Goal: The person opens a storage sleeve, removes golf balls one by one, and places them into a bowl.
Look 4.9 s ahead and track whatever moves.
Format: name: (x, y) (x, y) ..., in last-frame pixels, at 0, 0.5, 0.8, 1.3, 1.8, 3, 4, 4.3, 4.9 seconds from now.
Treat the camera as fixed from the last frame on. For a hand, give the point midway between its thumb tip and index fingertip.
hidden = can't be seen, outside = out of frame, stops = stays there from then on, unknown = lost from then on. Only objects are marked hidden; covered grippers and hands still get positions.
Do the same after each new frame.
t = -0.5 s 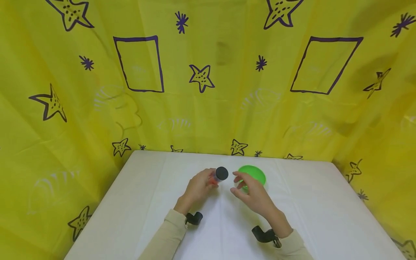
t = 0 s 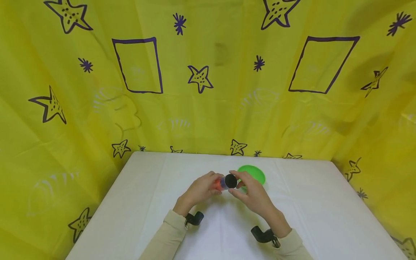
clear plastic storage sleeve: (221, 184) (222, 186) (223, 184) (222, 182) (220, 182) (217, 181) (212, 178) (212, 178) (214, 181)
black round cap: (231, 181) (235, 181) (237, 179) (238, 178) (236, 179) (241, 180) (230, 200) stops
blue golf ball: (224, 183) (227, 183) (228, 182) (230, 180) (229, 181) (227, 180) (220, 175) (220, 176) (223, 181)
orange golf ball: (218, 186) (220, 186) (220, 185) (220, 182) (219, 183) (215, 181) (210, 179) stops
orange golf ball: (214, 188) (213, 188) (212, 186) (209, 184) (208, 185) (205, 182) stops
left hand: (226, 186) (227, 188) (228, 187) (226, 183) (224, 185) (221, 184) (215, 180) (214, 181) (216, 184)
right hand: (233, 183) (235, 183) (237, 181) (239, 178) (238, 179) (239, 181) (235, 201) (237, 202) (237, 195)

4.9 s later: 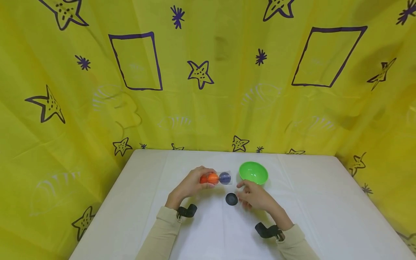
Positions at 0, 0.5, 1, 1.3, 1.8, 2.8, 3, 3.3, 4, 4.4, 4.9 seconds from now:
blue golf ball: (225, 178) (225, 179) (226, 181) (229, 183) (233, 182) (238, 181) (241, 180) (248, 173) (259, 170) (258, 173) (257, 174)
orange golf ball: (213, 178) (214, 179) (214, 179) (217, 181) (221, 180) (225, 180) stops
orange golf ball: (204, 179) (205, 179) (205, 179) (206, 179) (209, 179) (213, 179) (213, 178) (213, 179) (208, 177) (204, 178) (204, 179)
right hand: (240, 192) (239, 184) (238, 184) (237, 185) (238, 185) (240, 184) (243, 181) (250, 176) (262, 171) (261, 173) (261, 175)

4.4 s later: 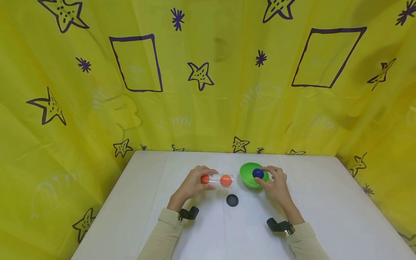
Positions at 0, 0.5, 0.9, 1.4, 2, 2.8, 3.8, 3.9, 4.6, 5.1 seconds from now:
blue golf ball: (258, 174) (257, 175) (250, 178) stops
orange golf ball: (226, 181) (225, 181) (225, 180) (225, 181) (225, 179) (228, 182) (237, 183) (237, 183) (239, 182) (243, 179)
orange golf ball: (205, 179) (205, 180) (205, 179) (205, 179) (204, 178) (209, 179) (224, 181) stops
right hand: (261, 174) (261, 176) (263, 175) (266, 172) (258, 171) (238, 186) (239, 185) (239, 185) (241, 185) (247, 182)

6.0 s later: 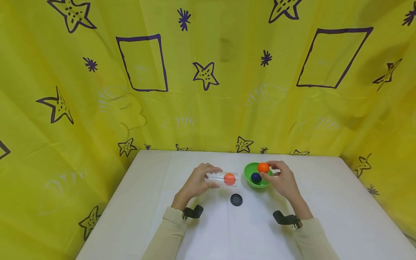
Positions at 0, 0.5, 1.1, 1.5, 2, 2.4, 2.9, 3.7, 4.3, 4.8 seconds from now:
orange golf ball: (229, 179) (230, 179) (229, 178) (229, 179) (222, 178) (215, 178) (209, 179) (214, 179) (229, 181) (238, 183)
right hand: (267, 169) (266, 166) (266, 168) (267, 169) (270, 169) (272, 168) (259, 177) (243, 187) stops

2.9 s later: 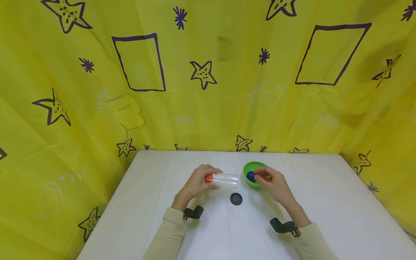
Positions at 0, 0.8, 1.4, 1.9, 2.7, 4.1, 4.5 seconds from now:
orange golf ball: (209, 178) (213, 179) (228, 180) (238, 182) (242, 182) (261, 171) (264, 168)
right hand: (258, 175) (243, 186) (241, 185) (242, 184) (245, 184) (264, 172) (267, 169)

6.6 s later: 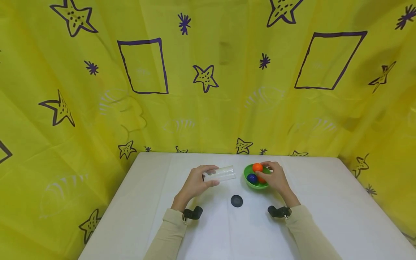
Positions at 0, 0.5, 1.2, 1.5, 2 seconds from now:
clear plastic storage sleeve: (219, 174) (219, 174) (217, 172) (213, 171) (207, 172)
left hand: (221, 176) (221, 176) (220, 175) (217, 174) (211, 174)
right hand: (262, 168) (265, 169) (269, 176) (270, 180) (273, 180)

